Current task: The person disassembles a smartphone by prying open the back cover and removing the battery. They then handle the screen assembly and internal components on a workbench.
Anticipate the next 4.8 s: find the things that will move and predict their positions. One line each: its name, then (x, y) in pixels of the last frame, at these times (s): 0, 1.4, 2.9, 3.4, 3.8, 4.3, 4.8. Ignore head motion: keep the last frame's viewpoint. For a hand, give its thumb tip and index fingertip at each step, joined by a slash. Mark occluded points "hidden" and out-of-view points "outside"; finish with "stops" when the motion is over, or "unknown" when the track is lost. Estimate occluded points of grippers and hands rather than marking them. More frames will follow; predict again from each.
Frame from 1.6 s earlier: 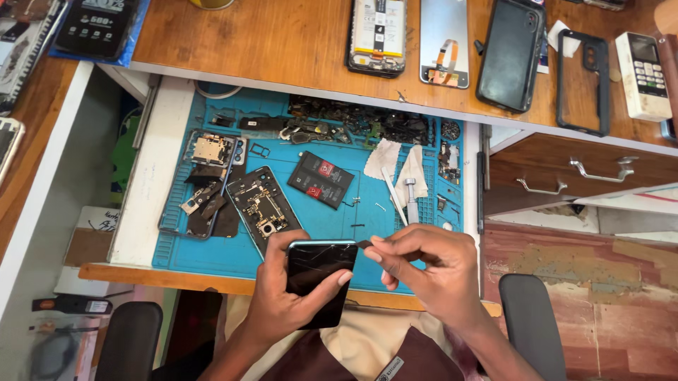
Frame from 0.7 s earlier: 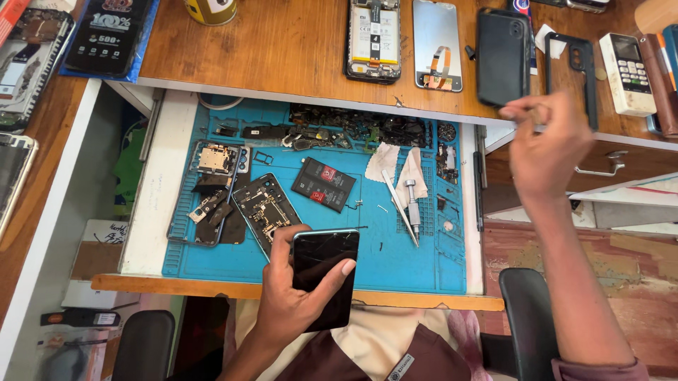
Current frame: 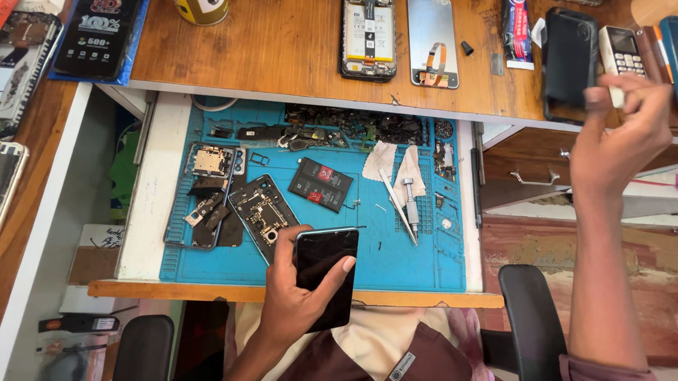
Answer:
cracked black phone screen panel: (325, 276) (321, 270) (355, 242) (375, 247) (380, 251) (378, 252) (383, 258)
light blue phone midframe: (326, 272) (322, 267) (356, 239) (375, 244) (380, 248) (380, 249) (384, 254)
solid black phone case: (570, 59) (538, 115) stops
thin metal pry blade: (497, 65) (497, 68) (404, 219) (393, 218) (398, 221) (398, 225) (402, 231)
left hand: (348, 260)/(316, 231) (343, 252)/(314, 223) (384, 235)/(349, 193) (375, 227)/(367, 200) (381, 238)/(375, 209) (384, 243)/(377, 207) (389, 254)/(383, 217)
right hand: (603, 96)/(622, 118) (504, 82)/(494, 51) (413, 227)/(415, 215) (400, 227)/(399, 211) (404, 230)/(407, 215) (401, 233)/(408, 226) (409, 232)/(411, 218)

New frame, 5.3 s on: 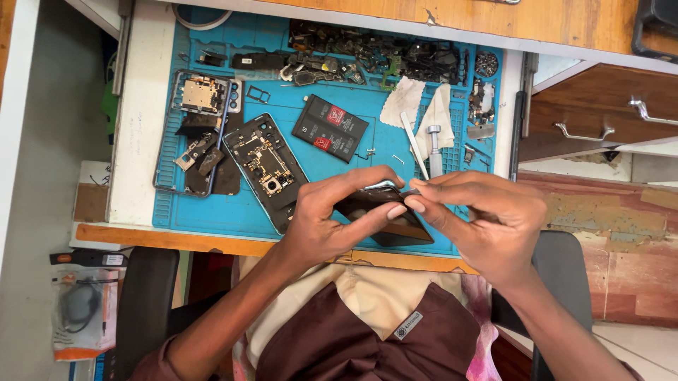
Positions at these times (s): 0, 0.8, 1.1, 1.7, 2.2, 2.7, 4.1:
cracked black phone screen panel: (388, 217) (383, 221) (384, 220) (373, 221) (368, 221) (371, 227) (373, 230)
light blue phone midframe: (390, 213) (390, 215) (390, 215) (383, 213) (376, 215) (379, 220) (378, 226)
thin metal pry blade: (410, 193) (393, 202) (392, 201) (384, 209) (382, 211) (385, 219) (383, 228)
left hand: (395, 210)/(395, 176) (398, 222)/(362, 187) (400, 222)/(373, 185) (401, 228)/(373, 189) (400, 233)/(365, 183) (399, 240)/(375, 200) (400, 241)/(362, 217)
right hand: (417, 199)/(423, 186) (406, 212)/(406, 197) (403, 211)/(407, 197) (404, 217)/(405, 205) (392, 216)/(407, 203) (394, 229)/(401, 215) (391, 237)/(397, 225)

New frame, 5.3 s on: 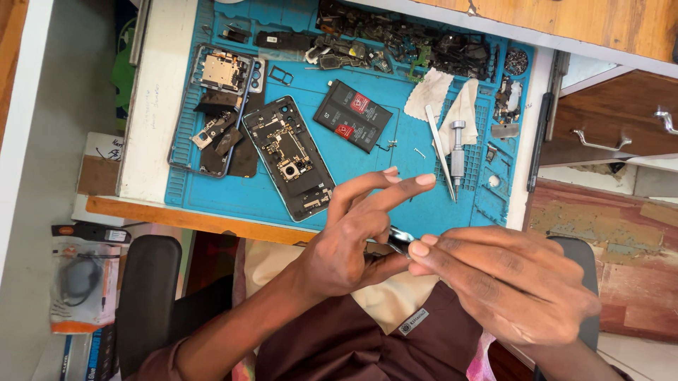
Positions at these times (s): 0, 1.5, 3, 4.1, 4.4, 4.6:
cracked black phone screen panel: (394, 241) (397, 249) (393, 224) (384, 205) (379, 218) (382, 222)
light blue phone midframe: (400, 237) (407, 244) (399, 220) (394, 190) (386, 188) (392, 188)
thin metal pry blade: (405, 244) (407, 255) (412, 236) (411, 216) (414, 224) (420, 215)
left hand: (430, 260)/(384, 227) (422, 299)/(374, 245) (398, 212)/(370, 190) (377, 193)/(365, 160) (362, 201)/(368, 154) (361, 209)/(373, 150)
right hand: (426, 253)/(429, 240) (441, 301)/(429, 258) (446, 278)/(439, 255) (439, 231)/(436, 213) (432, 247)/(429, 226) (429, 237)/(422, 226)

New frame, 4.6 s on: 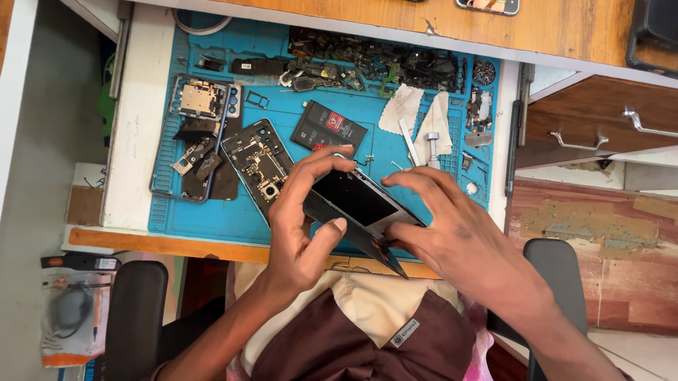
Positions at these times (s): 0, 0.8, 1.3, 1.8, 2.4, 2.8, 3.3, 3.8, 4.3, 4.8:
cracked black phone screen panel: (357, 235) (352, 231) (343, 230) (336, 236) (333, 214) (336, 208) (375, 232) (361, 240) stops
light blue phone midframe: (367, 201) (366, 202) (365, 204) (350, 222) (380, 202) (386, 196) (401, 211) (365, 237) (364, 238) (386, 209)
thin metal pry blade: (399, 225) (417, 198) (427, 181) (410, 172) stops
left hand: (336, 223)/(344, 167) (333, 220)/(348, 165) (317, 227)/(347, 162) (329, 225)/(329, 146) (352, 228)/(328, 122) (310, 182)/(328, 132) (295, 180)/(346, 149) (277, 176)/(346, 164) (318, 199)/(348, 196) (322, 190)/(345, 200)
right hand: (407, 246)/(399, 236) (418, 241)/(401, 222) (453, 191)/(448, 177) (367, 266)/(359, 200) (401, 244)/(387, 185) (399, 249)/(389, 184) (422, 207)/(372, 219) (400, 236)/(356, 233) (392, 250)/(357, 238) (395, 234)/(367, 219)

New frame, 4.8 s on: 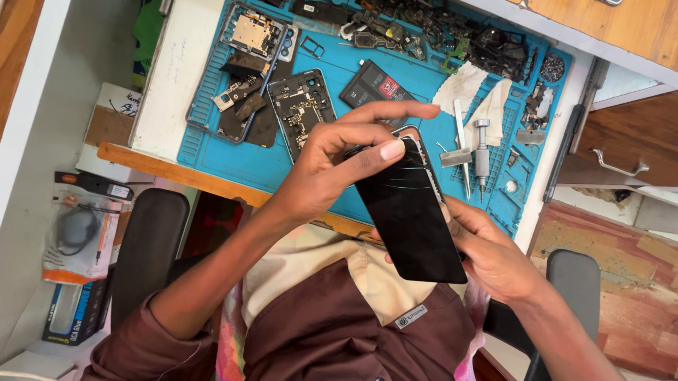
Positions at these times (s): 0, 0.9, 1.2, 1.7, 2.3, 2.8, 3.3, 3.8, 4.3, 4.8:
cracked black phone screen panel: (409, 215) (413, 206) (422, 210) (422, 206) (393, 192) (387, 183) (373, 176) (359, 169) (345, 161) (384, 154)
light blue phone midframe: (430, 190) (416, 203) (423, 209) (424, 205) (435, 173) (436, 175) (377, 187) (362, 175) (382, 174) (442, 147)
left hand: (393, 152)/(410, 169) (374, 116)/(422, 131) (355, 102)/(426, 142) (407, 188)/(421, 157) (403, 181)/(401, 138) (382, 163)/(404, 79) (332, 117)/(398, 103) (316, 104)/(380, 79) (363, 126)/(378, 78) (422, 215)/(408, 139)
right hand: (437, 217)/(405, 197) (432, 217)/(400, 200) (451, 210)/(408, 204) (448, 211)/(406, 203) (474, 198)/(441, 182) (469, 199)/(444, 170) (432, 220)/(421, 176) (412, 241)/(399, 188) (409, 252)/(402, 183) (463, 193)/(429, 188)

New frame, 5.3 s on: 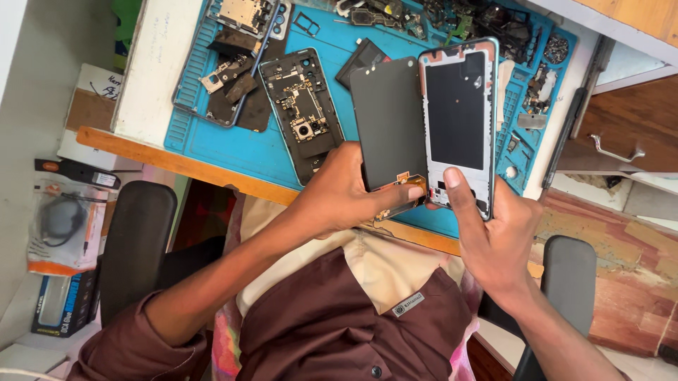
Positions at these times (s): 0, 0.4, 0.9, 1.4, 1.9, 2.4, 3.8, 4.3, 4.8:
cracked black phone screen panel: (390, 135) (390, 170) (397, 168) (378, 163) (361, 158) (366, 159) (365, 154) (390, 184) (390, 173)
light blue phone midframe: (460, 127) (462, 166) (474, 167) (511, 148) (484, 161) (477, 161) (480, 137) (487, 136) (497, 132)
left hand: (415, 193)/(411, 184) (419, 175)/(401, 176) (409, 153)/(393, 179) (393, 140)/(409, 150) (359, 112)/(379, 121) (316, 97)/(391, 113) (362, 98)/(386, 107) (434, 161)/(437, 119) (422, 187)/(423, 178)
right hand: (452, 176)/(446, 178) (441, 186)/(454, 185) (455, 174)/(457, 171) (488, 150)/(473, 146) (486, 155)/(459, 153) (527, 144)/(460, 137) (440, 213)/(462, 120) (456, 187)/(477, 118) (443, 183)/(479, 119)

